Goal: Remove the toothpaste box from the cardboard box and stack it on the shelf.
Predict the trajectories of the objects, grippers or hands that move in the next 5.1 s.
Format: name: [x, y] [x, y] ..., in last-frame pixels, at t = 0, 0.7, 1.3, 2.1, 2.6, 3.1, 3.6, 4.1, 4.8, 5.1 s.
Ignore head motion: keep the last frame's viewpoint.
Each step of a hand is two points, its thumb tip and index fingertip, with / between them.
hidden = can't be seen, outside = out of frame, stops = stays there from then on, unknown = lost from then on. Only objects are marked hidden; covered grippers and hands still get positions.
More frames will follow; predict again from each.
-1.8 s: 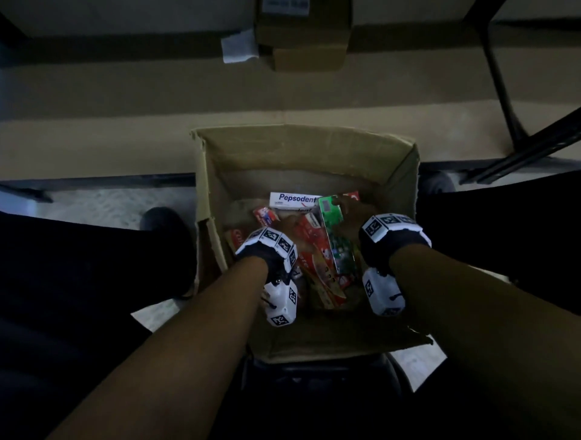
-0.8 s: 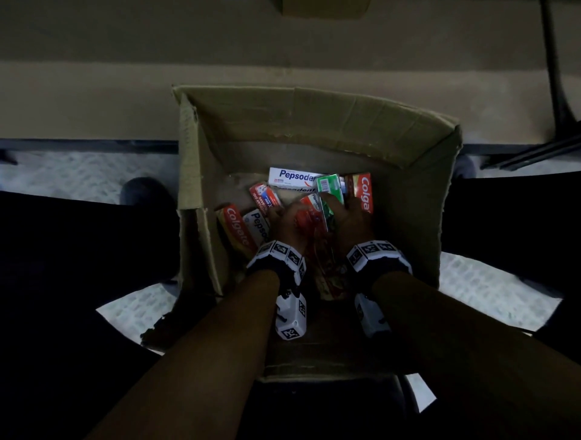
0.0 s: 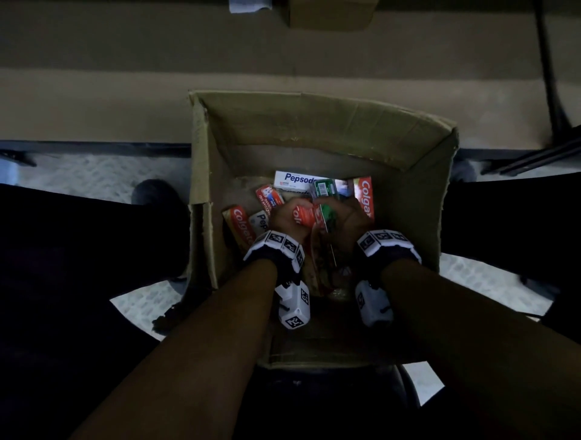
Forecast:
red and yellow Colgate box: [311, 243] [308, 246] [309, 231] [301, 229] [296, 221] [261, 205] hidden hidden hidden hidden
green Zact toothpaste box: [329, 225] [339, 231] [335, 227] [336, 226] [340, 221] [360, 187] hidden hidden hidden hidden
left hand: [318, 223]/[313, 208] [310, 238]/[306, 214] [313, 232]/[294, 206] [303, 231]/[300, 192] [302, 218]/[304, 161] [284, 171]/[282, 53] unknown
right hand: [312, 229]/[312, 201] [331, 242]/[319, 197] [319, 239]/[318, 201] [331, 238]/[317, 193] [328, 231]/[319, 168] [346, 193]/[320, 73] unknown

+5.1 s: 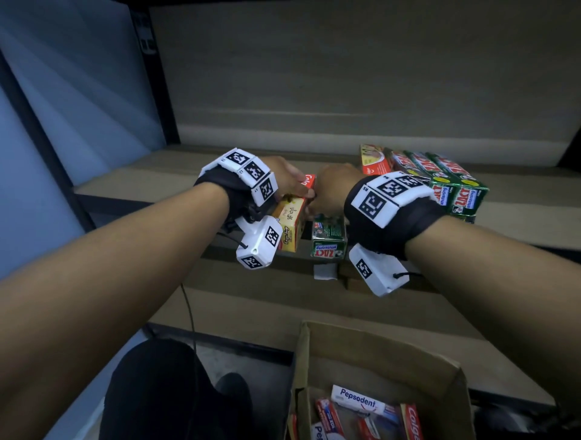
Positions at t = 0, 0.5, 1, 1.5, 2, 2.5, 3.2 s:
red and yellow Colgate box: [292, 216] [291, 214] [298, 206] [313, 193] [315, 190] [318, 190] [321, 194]
green Zact toothpaste box: [329, 232] [329, 218] [324, 218] [337, 198] [338, 195] stops
left hand: [313, 192]/[309, 185] [302, 211]/[305, 194] [296, 227]/[313, 190] [319, 202]/[321, 171] [322, 203]/[327, 174] [333, 213]/[336, 199] [370, 282]/[372, 271]
right hand: [308, 204]/[321, 199] [329, 242]/[330, 208] [323, 235]/[337, 207] [334, 218]/[334, 188] [336, 217]/[335, 185] [367, 212]/[352, 171] [400, 304]/[384, 277]

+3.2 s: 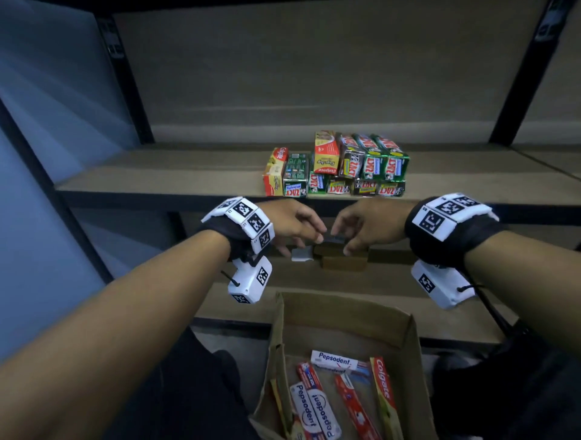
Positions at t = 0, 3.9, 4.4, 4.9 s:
white and red Pepsodent box: [319, 400] [322, 378] [335, 405] [333, 413]
red and yellow Colgate box: [385, 396] [362, 380] [363, 398] [362, 399]
left hand: [319, 240]/[323, 233] [332, 388]/[308, 356] [332, 395]/[332, 363] [334, 410]/[331, 387]
right hand: [343, 254]/[332, 236] [349, 392]/[357, 354] [362, 398]/[355, 367] [355, 399]/[351, 379]

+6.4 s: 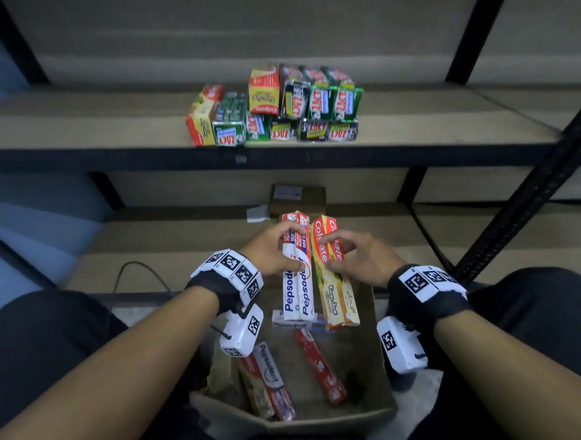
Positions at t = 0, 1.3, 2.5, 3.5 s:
white and red Pepsodent box: [297, 267] [180, 79] [202, 91] [199, 89]
red and yellow Colgate box: [333, 271] [230, 83] [240, 102] [227, 86]
left hand: [302, 267]/[305, 237] [195, 74]/[188, 21] [213, 64]/[204, 58] [221, 50]/[218, 54]
right hand: [325, 262]/[320, 244] [199, 47]/[193, 25] [215, 57]/[227, 63] [243, 47]/[244, 56]

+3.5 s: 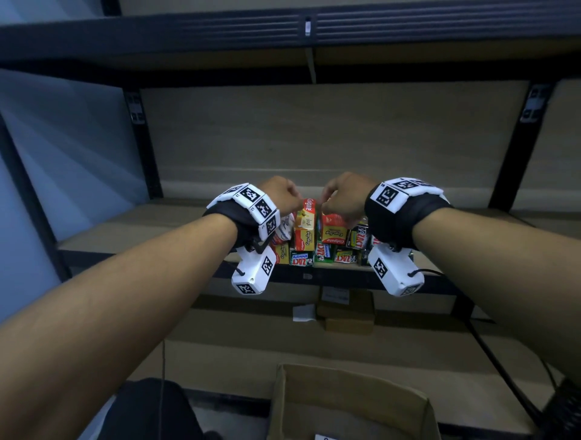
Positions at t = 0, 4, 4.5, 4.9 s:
left hand: [306, 203]/[302, 204] outside outside outside
right hand: [325, 205]/[323, 209] outside outside outside

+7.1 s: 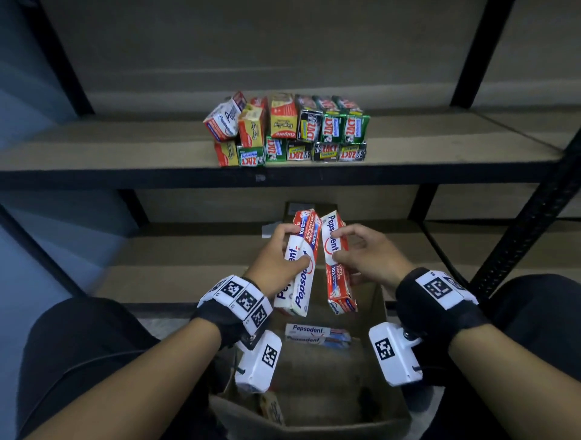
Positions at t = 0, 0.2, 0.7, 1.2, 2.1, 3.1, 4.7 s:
white and red Pepsodent box: [299, 261] [302, 244] [308, 160] [307, 62] [294, 100] [290, 80] hidden
red and white Pepsodent box: [339, 262] [344, 241] [361, 157] [343, 64] [324, 94] [326, 86] hidden
left hand: [309, 256]/[301, 229] [313, 235]/[303, 206] [324, 150]/[312, 113] [326, 35]/[310, 14] [304, 69]/[287, 84] [294, 96]/[283, 99] [302, 331]/[295, 329]
right hand: [331, 254]/[331, 236] [338, 231]/[337, 213] [353, 150]/[354, 128] [337, 42]/[332, 34] [320, 73]/[318, 82] [353, 130]/[367, 131] [323, 319]/[321, 317]

